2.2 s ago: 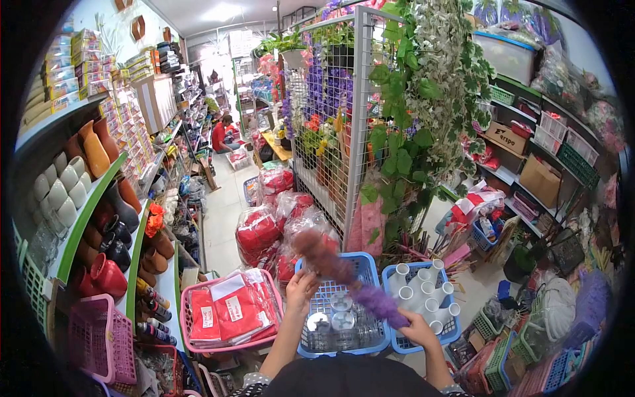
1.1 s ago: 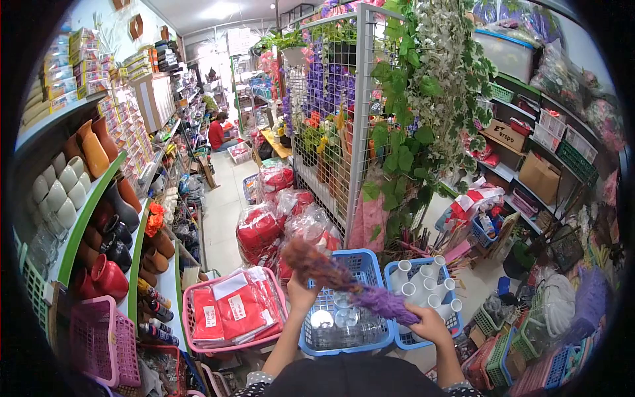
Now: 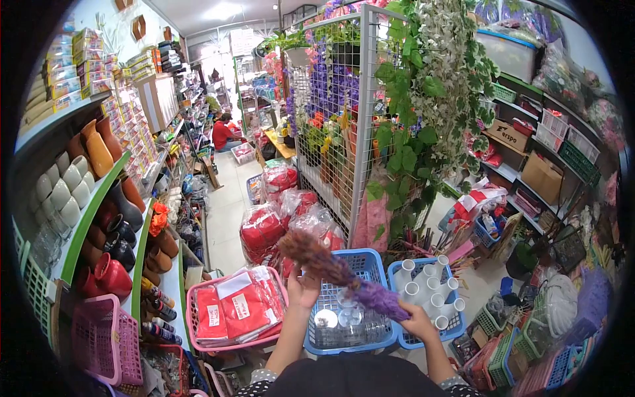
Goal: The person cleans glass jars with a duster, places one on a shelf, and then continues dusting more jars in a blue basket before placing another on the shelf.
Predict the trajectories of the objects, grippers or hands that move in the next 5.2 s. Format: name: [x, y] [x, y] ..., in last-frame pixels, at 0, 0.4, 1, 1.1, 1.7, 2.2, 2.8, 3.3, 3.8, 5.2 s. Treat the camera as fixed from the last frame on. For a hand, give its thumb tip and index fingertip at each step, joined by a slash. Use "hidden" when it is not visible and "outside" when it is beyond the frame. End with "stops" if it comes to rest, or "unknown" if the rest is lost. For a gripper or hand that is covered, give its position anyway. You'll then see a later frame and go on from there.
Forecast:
brown and purple feather duster: [347, 279] [335, 292] [348, 278] [354, 273] [380, 249] [364, 252] [358, 285] [365, 301] [356, 278] [346, 307]
clear glass jar: [307, 274] [308, 282] [324, 279] [324, 277] [348, 281] [351, 302] [327, 288] [326, 282] [319, 303] outside
left hand: [294, 264]/[303, 257] [297, 266]/[307, 256] [311, 270]/[322, 265] [316, 272]/[323, 267] [339, 298]/[339, 286] [359, 318]/[324, 279] [343, 302]/[318, 276] [333, 293]/[323, 274] [334, 311]/[306, 295] outside
right hand: [394, 321]/[392, 304] [395, 321]/[390, 305] [393, 323]/[391, 306] [393, 322]/[392, 304] [381, 288]/[381, 288] [362, 294]/[365, 290] [396, 323]/[396, 308] [413, 324]/[410, 311] [379, 313]/[380, 305] outside

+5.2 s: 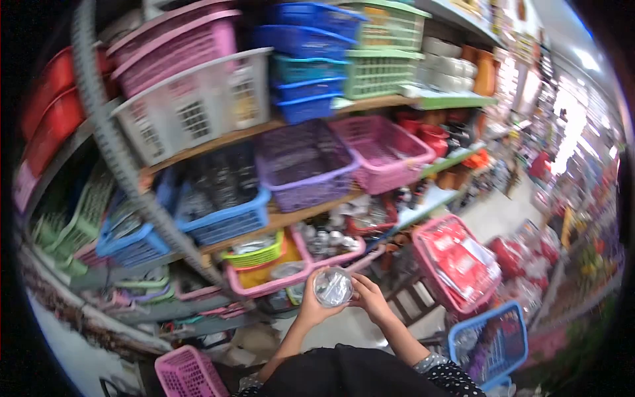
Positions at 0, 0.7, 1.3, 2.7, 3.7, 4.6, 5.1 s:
clear glass jar: [333, 287] [217, 235] [207, 186] [213, 187] hidden hidden hidden
clear glass jar: hidden hidden hidden hidden hidden [485, 349] [509, 336]
left hand: [346, 306]/[324, 271] [222, 256]/[197, 224] [200, 195]/[200, 186] [256, 244]/[255, 237] [478, 343]/[479, 339] [481, 347]/[485, 331] [511, 323]/[509, 333]
right hand: [354, 280]/[347, 276] [236, 234]/[237, 219] [218, 186]/[211, 175] [268, 249]/[266, 235] [485, 364]/[486, 363] [486, 351]/[492, 354] [513, 343]/[512, 343]

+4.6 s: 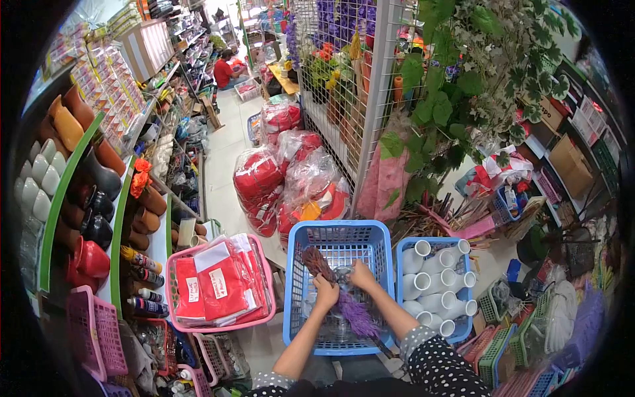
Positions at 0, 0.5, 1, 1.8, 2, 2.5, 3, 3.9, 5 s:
brown and purple feather duster: [342, 298] [342, 298] [335, 291] [321, 300] [332, 296] [350, 303] [361, 307] [387, 224] [367, 295]
clear glass jar: [341, 277] [331, 281] [299, 296] [319, 283] [319, 279] [328, 275] [321, 275] [357, 294] [314, 266]
left hand: [336, 284]/[317, 273] [310, 281]/[327, 274] [277, 295]/[300, 282] [293, 280]/[315, 270] [293, 277]/[313, 268] [304, 273]/[327, 261] [299, 273]/[321, 261] [355, 300]/[346, 264] [323, 283]/[309, 262]
right hand: [345, 276]/[354, 264] [343, 283]/[345, 274] [349, 322]/[361, 304] [370, 337]/[371, 315] [377, 340]/[379, 317] [402, 340]/[402, 318] [415, 338]/[411, 321] [392, 284]/[387, 279] [421, 333]/[419, 320]

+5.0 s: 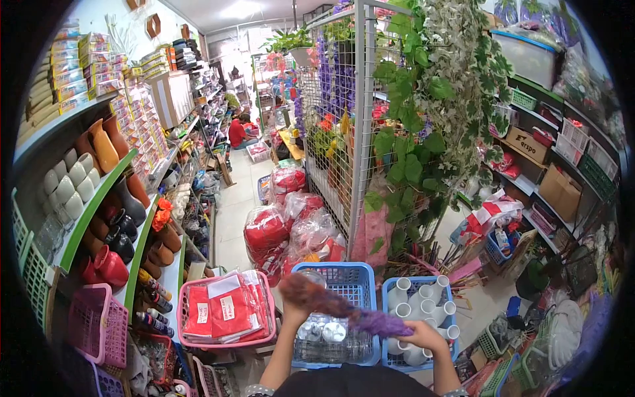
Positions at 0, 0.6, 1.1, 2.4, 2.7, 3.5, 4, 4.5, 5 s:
brown and purple feather duster: [349, 311] [355, 308] [369, 296] [337, 300] [339, 302] [309, 318] [326, 300] [348, 298] [312, 314]
clear glass jar: [308, 285] [308, 283] [317, 285] [294, 288] [295, 291] [292, 283] [287, 289] [297, 283] [297, 285]
left hand: [314, 301]/[303, 279] [328, 298]/[299, 272] [331, 299]/[307, 272] [288, 288]/[296, 277] [292, 294]/[293, 282] [291, 296]/[287, 285] [293, 295]/[288, 284] [298, 295]/[293, 285] [283, 280]/[295, 278]
right hand: [394, 338]/[392, 330] [403, 335]/[403, 326] [413, 327]/[417, 317] [361, 342]/[368, 336] [353, 347]/[359, 341] [342, 353]/[351, 343] [349, 345]/[356, 338] [360, 339]/[364, 337] [343, 347]/[350, 339]

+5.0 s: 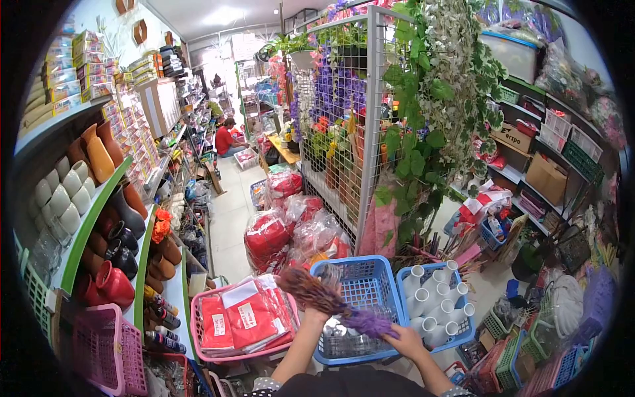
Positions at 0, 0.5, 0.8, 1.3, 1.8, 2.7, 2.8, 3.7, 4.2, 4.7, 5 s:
brown and purple feather duster: [341, 309] [342, 309] [351, 300] [367, 291] [365, 284] [358, 317] stops
clear glass jar: [327, 281] [323, 276] [325, 277] [332, 289] [340, 299] [352, 329] [353, 336] outside hidden hidden hidden
left hand: [313, 278]/[324, 274] [307, 280]/[317, 275] [315, 279]/[323, 272] [325, 289]/[340, 282] [346, 305]/[341, 296] [351, 334]/[351, 330] [355, 342]/[353, 337] unknown
right hand: [384, 332]/[387, 325] [385, 332]/[388, 323] [388, 331]/[392, 322] [394, 324]/[394, 322] [389, 316]/[393, 316] [380, 326]/[379, 318] [379, 328]/[374, 323] outside unknown

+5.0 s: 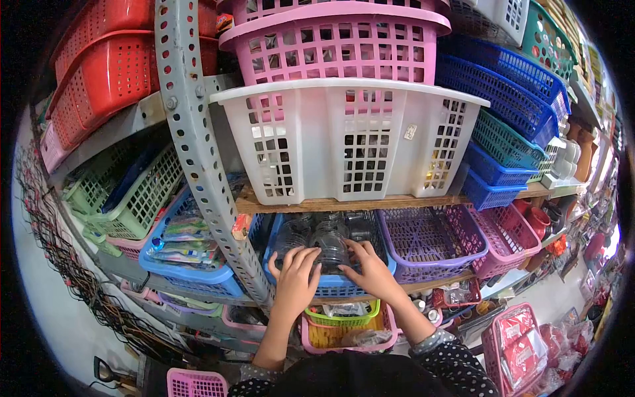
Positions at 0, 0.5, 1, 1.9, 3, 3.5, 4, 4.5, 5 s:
left hand: [320, 267]/[318, 253] [339, 293]/[338, 278] [488, 366]/[495, 358] unknown
right hand: [342, 269]/[347, 242] [364, 287]/[367, 262] [491, 374]/[503, 358] unknown

